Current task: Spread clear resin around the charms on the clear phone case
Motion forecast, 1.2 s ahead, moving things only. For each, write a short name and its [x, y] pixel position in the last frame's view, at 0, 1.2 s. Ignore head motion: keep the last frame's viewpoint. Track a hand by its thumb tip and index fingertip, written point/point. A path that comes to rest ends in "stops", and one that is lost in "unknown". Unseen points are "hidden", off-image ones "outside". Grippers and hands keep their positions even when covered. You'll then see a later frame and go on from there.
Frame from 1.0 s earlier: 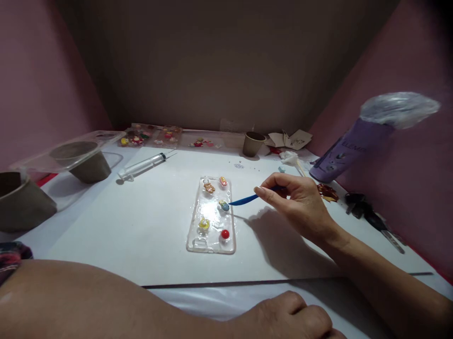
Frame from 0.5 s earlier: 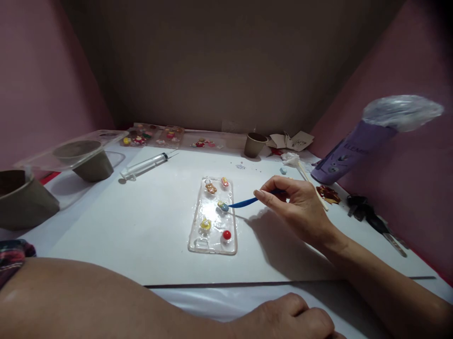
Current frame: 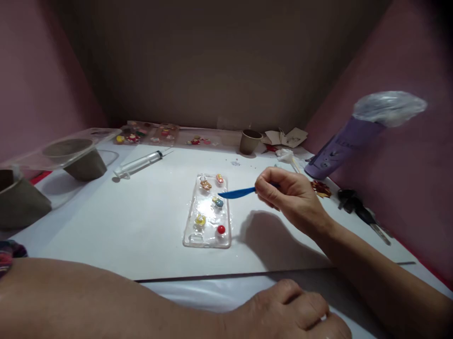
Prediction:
blue plastic knife: [238, 193] [241, 318]
left hand: outside/[334, 333] outside
right hand: [255, 181]/[263, 196] [278, 261]/[293, 281]

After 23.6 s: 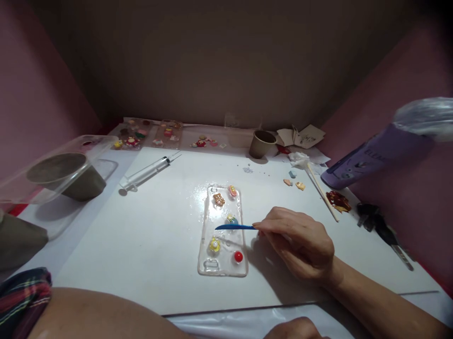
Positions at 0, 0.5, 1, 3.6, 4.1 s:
blue plastic knife: [236, 227] [246, 216] [256, 213] [267, 218] [269, 210]
right hand: [272, 234]/[254, 229] [282, 226]/[266, 220] [288, 222]/[274, 220] [298, 223]/[286, 222] [298, 218]/[287, 213]

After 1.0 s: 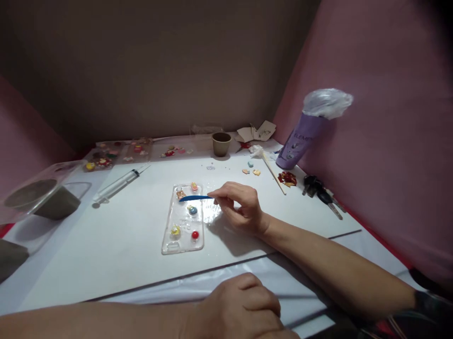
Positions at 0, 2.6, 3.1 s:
right hand: [223, 200]/[209, 200] [227, 198]/[215, 199] [228, 195]/[217, 193]

